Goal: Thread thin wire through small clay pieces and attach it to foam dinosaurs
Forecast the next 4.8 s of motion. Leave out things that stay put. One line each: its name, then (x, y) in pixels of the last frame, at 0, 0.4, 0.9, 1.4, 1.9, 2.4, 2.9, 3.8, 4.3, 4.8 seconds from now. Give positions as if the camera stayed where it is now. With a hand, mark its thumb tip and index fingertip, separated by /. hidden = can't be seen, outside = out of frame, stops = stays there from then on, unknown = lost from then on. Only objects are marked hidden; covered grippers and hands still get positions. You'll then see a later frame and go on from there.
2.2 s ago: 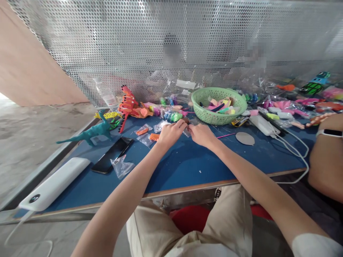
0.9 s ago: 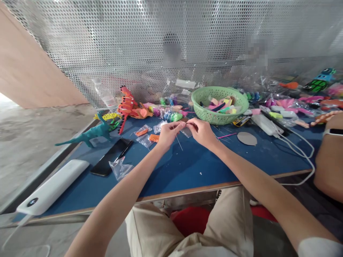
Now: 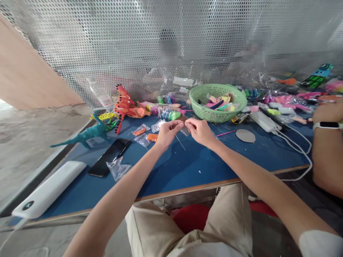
thin silver wire: (178, 137) (178, 136) (179, 137) (179, 137) (178, 128) (183, 126) (184, 125) (181, 138) (181, 132) (183, 127)
left hand: (185, 124)/(184, 124) (184, 123)/(185, 124) (184, 125)/(185, 123) (183, 123)/(184, 122) (177, 120)/(179, 118) (184, 127)/(183, 126) stops

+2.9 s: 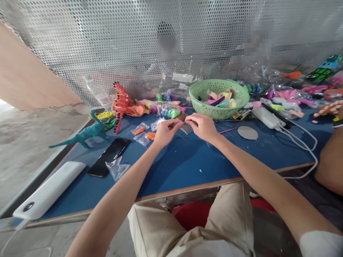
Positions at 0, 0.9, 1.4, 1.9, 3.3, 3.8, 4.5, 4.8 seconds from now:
thin silver wire: (183, 124) (180, 137) (180, 131) (182, 125) (189, 144) (187, 144) stops

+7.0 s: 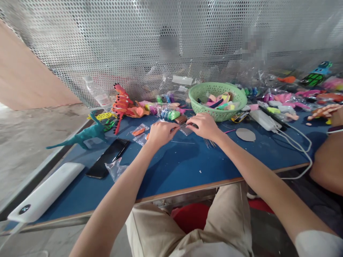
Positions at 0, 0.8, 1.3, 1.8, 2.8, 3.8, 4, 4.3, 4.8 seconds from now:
thin silver wire: (183, 142) (186, 138) (186, 133) (186, 138) (182, 134) (185, 148) (185, 144) (184, 126) (185, 125)
left hand: (178, 128)/(178, 128) (182, 124)/(184, 125) (186, 125)/(186, 128) (182, 126)/(182, 128) (179, 129)/(183, 130) (186, 139)/(189, 141) (184, 134)/(187, 135) (182, 129)/(185, 131) (185, 129)/(185, 130)
right hand: (188, 126)/(188, 125) (188, 119)/(189, 118) (187, 123)/(185, 123) (186, 122)/(185, 125) (186, 128)/(187, 129) (191, 136)/(190, 140) (190, 130)/(189, 133) (189, 126)/(185, 123) (188, 123)/(187, 123)

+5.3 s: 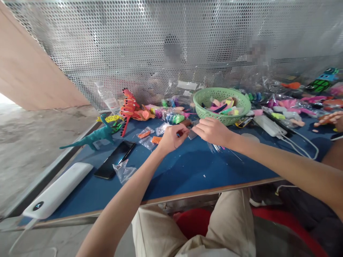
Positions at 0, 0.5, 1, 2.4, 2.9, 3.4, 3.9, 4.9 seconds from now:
thin silver wire: (190, 130) (196, 140) (186, 123) (196, 134) (191, 126) (191, 126) (200, 139) (196, 127)
left hand: (189, 133)/(188, 136) (194, 145)/(195, 145) (185, 125)/(183, 127) (194, 138)/(194, 138) (189, 128)/(187, 130) (190, 128)/(188, 127) (198, 143)/(199, 141) (193, 131)/(194, 126)
right hand: (198, 128)/(198, 133) (195, 137)/(196, 138) (192, 121)/(189, 124) (192, 129)/(197, 132) (194, 124)/(193, 127) (202, 124)/(203, 130) (201, 130)/(206, 135) (209, 126)/(208, 132)

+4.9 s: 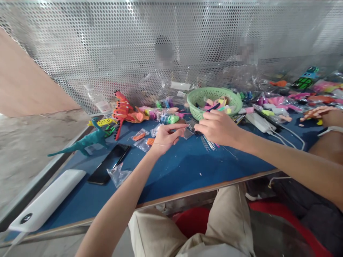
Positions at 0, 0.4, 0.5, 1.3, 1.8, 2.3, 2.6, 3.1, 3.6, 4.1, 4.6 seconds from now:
thin silver wire: (190, 127) (196, 137) (196, 141) (188, 124) (192, 129) (187, 114) (185, 115) (182, 120) (190, 124) (184, 127) (190, 124)
left hand: (186, 131)/(188, 126) (191, 142)/(195, 139) (191, 147)/(196, 144) (183, 128)/(184, 120) (188, 135)/(191, 131) (174, 123)/(175, 118) (171, 120)/(173, 116) (176, 123)/(178, 120) (182, 130)/(185, 127) (167, 119)/(169, 121) (174, 120)/(177, 120)
right hand: (202, 126)/(201, 132) (195, 133)/(199, 132) (196, 137)/(197, 135) (195, 128)/(197, 133) (196, 118)/(202, 126) (222, 107)/(226, 90) (224, 107)/(205, 107) (188, 123)/(183, 117) (191, 121)/(190, 123) (192, 125)/(191, 127) (195, 118)/(196, 124)

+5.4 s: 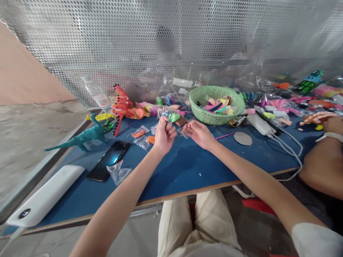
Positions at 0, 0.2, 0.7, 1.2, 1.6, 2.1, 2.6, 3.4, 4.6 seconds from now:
thin silver wire: (181, 133) (180, 132) (183, 132) (183, 132) (185, 130) (189, 138) (188, 135) (191, 132) (178, 132)
left hand: (166, 116)/(167, 122) (165, 116)/(167, 122) (166, 115)/(168, 122) (164, 114)/(164, 128) (161, 114)/(161, 134) (180, 126)/(180, 140) (179, 125)/(183, 135) (179, 124)/(177, 138) (158, 113)/(162, 117)
right hand: (192, 124)/(191, 128) (191, 124)/(192, 129) (192, 125)/(189, 126) (196, 122)/(194, 128) (198, 119)/(199, 128) (197, 123)/(196, 130) (198, 121)/(193, 122) (208, 111)/(207, 116) (195, 122)/(192, 121)

